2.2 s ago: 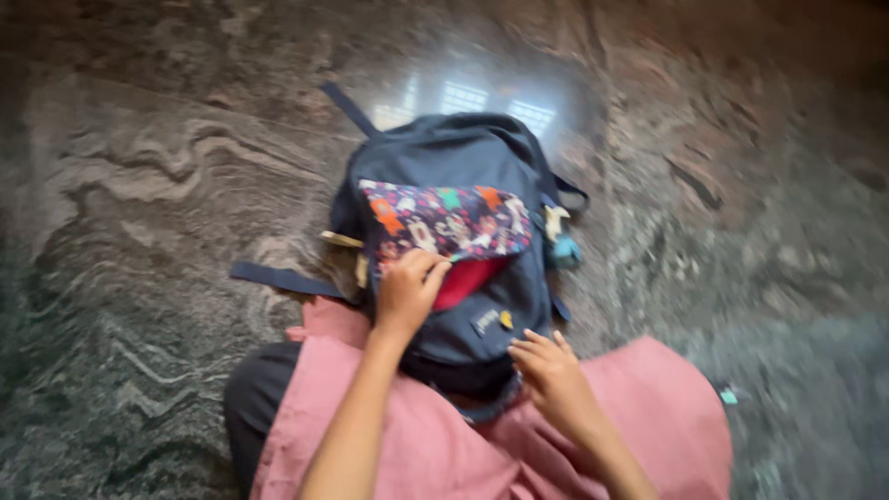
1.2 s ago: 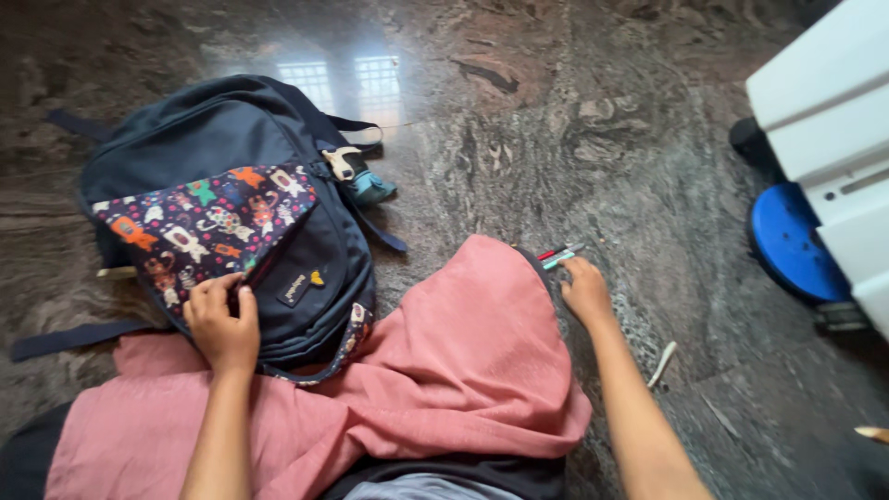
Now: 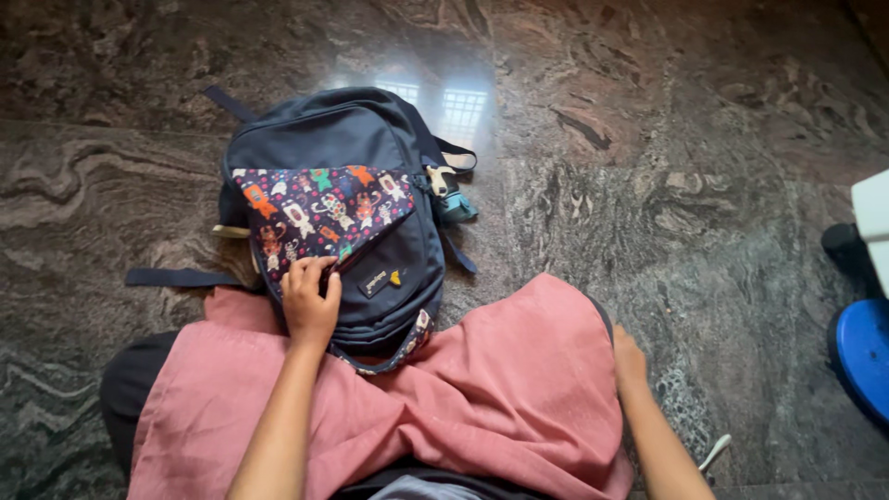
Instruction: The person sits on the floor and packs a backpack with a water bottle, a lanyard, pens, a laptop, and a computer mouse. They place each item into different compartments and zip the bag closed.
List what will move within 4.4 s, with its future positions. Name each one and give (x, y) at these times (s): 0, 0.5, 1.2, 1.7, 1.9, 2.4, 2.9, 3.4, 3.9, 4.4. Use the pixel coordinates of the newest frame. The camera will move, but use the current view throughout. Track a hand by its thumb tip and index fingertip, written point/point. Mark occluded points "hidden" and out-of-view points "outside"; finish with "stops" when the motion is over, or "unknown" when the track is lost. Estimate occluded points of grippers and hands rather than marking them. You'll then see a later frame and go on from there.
navy backpack with patterned pocket: (333, 222) (328, 227) (310, 219) (293, 227) (296, 226) (299, 230) (314, 226) (318, 222) (329, 226) (329, 226)
bunch of pens: (627, 290) (612, 259) (368, 299) (357, 267) (357, 269) (362, 262) hidden hidden hidden hidden
metal spoon: (713, 456) (713, 456) (713, 456) (713, 456) (713, 456) (713, 456) (713, 456) (713, 456) (697, 461) (678, 357)
left hand: (334, 275)/(333, 259) (335, 269)/(329, 257) (317, 250)/(317, 255) (315, 250)/(313, 256) (314, 250)/(312, 256) (315, 251)/(315, 257) (315, 250)/(313, 256) (340, 272)/(334, 261) (337, 276)/(345, 251) (332, 293)/(336, 263)
right hand: (605, 335)/(609, 321) (586, 268)/(586, 283) (367, 290)/(359, 275) (366, 245)/(360, 228) (365, 246)/(360, 225) (372, 274)/(380, 251) (384, 272)/(372, 251) (640, 297)/(672, 294) (642, 467)/(689, 447) (697, 363)/(699, 364)

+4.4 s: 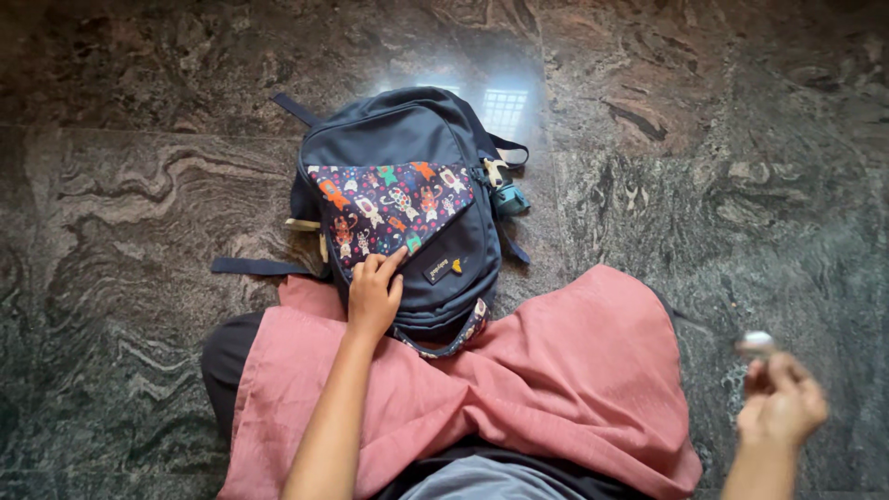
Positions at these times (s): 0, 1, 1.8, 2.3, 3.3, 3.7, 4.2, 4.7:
metal spoon: (757, 347) (464, 299) (493, 235) (516, 224) (557, 206) (572, 253) (566, 321) (580, 242)
left hand: (399, 277)/(403, 248) (360, 261)/(359, 261) (356, 269)/(348, 267) (350, 267)/(341, 266) (468, 192)/(463, 167) (468, 196)/(462, 170) (493, 240)/(475, 188) (478, 242)/(466, 192)
right hand: (780, 353)/(783, 354) (368, 295)/(402, 290) (424, 246)/(427, 244) (481, 185)/(495, 189) (488, 196)/(494, 197) (504, 244)/(506, 246) (483, 308)/(487, 305) (583, 256)/(584, 243)

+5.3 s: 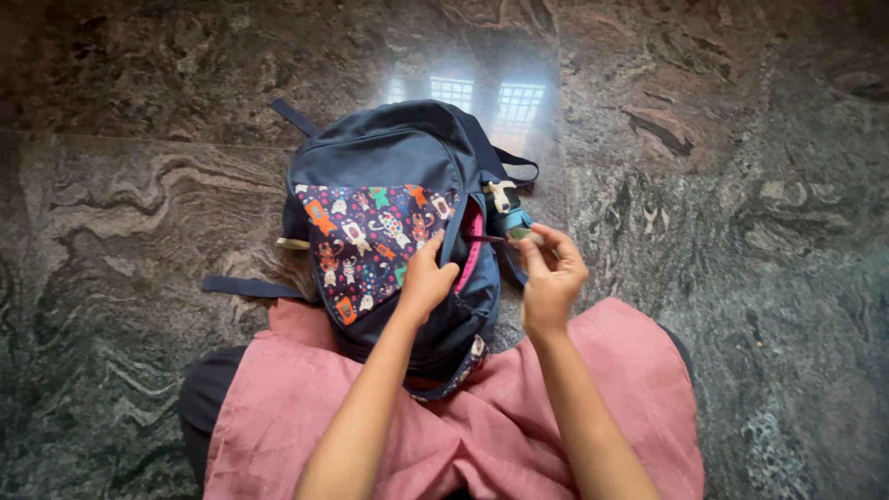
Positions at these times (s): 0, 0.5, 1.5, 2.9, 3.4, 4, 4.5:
metal spoon: (503, 237) (465, 237) (474, 267) (464, 236) (466, 239) hidden hidden
left hand: (450, 267)/(439, 230) (453, 267)/(442, 230) (454, 271)/(439, 234) (455, 271)/(444, 235) (450, 269)/(440, 233) (455, 273)/(448, 246) (462, 313)/(453, 300)
right hand: (526, 242)/(532, 229) (475, 256)/(469, 247) (485, 286)/(480, 279) (474, 255)/(474, 255) (495, 251)/(480, 232) (461, 324)/(472, 307) (470, 314)/(476, 313)

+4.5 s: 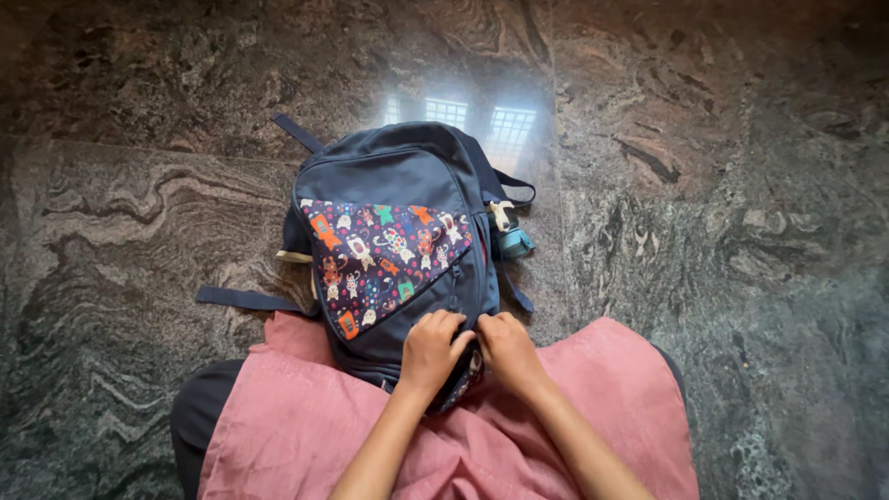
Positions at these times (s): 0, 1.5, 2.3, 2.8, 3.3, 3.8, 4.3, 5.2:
navy backpack with patterned pocket: (397, 261) (398, 257) (415, 273) (415, 273) (413, 266) (417, 258) (409, 268) (458, 246)
left hand: (471, 332)/(463, 318) (455, 342)/(457, 346) outside (223, 420)/(222, 393) (356, 396)/(344, 392) (362, 260)/(346, 278) (345, 282)/(331, 290) (434, 311)/(347, 198)
right hand: (477, 333)/(483, 332) (485, 222)/(487, 211) (656, 463)/(677, 435) (653, 442)/(655, 418) (472, 327)/(511, 294) (499, 307)/(512, 266) (494, 326)/(491, 333) (633, 184)/(597, 181)

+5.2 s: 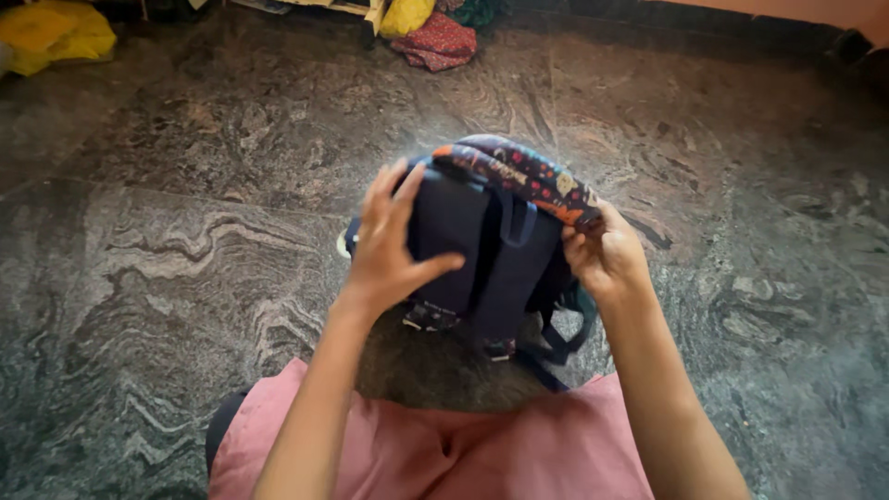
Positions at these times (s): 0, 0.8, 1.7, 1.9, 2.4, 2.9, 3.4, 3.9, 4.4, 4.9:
navy backpack with patterned pocket: (469, 250) (489, 250) (480, 244) (482, 243) (507, 253) (492, 262) stops
left hand: (458, 265)/(412, 176) (476, 231)/(437, 173) (415, 282)/(396, 261) (438, 294)/(413, 264) (542, 272)/(550, 183) (465, 257)/(462, 227) (453, 276)/(443, 230) (457, 280)/(443, 230) (464, 275)/(455, 239) (472, 285)/(459, 239)
right hand: (593, 203)/(568, 200) (513, 254)/(584, 169) (519, 251)/(571, 165) (517, 250)/(569, 165) (611, 233)/(624, 202) (588, 283)/(587, 271) (576, 278)/(561, 263) (587, 269)/(579, 257) (612, 191)/(613, 181) (580, 141)/(571, 131)

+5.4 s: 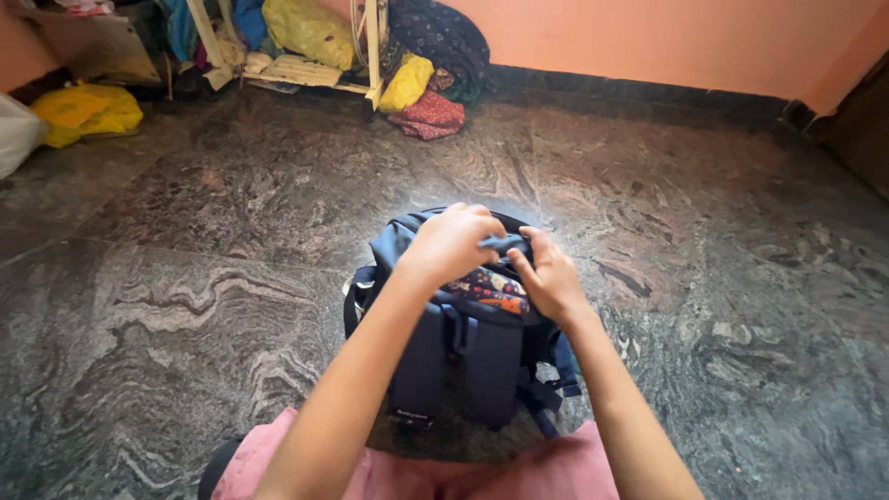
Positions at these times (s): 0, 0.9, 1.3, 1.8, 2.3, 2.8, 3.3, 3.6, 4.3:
navy backpack with patterned pocket: (465, 312) (474, 317) (473, 321) (464, 329) (451, 315) (453, 326) (462, 334) (457, 334) (440, 353)
left hand: (494, 254)/(496, 237) (490, 254)/(485, 251) (395, 229)/(389, 231) (353, 287)/(354, 289) (337, 291)/(328, 275) (420, 319)/(422, 289) (397, 365)/(412, 340) (352, 334)/(351, 311) (354, 457)/(360, 429)
right hand: (511, 252)/(524, 229) (510, 277)/(524, 266) (517, 268)/(533, 260) (530, 265)/(536, 266) (521, 258)/(531, 259) (521, 269)/(520, 257) (509, 282)/(522, 263) (512, 275)/(521, 266) (499, 285)/(510, 278)

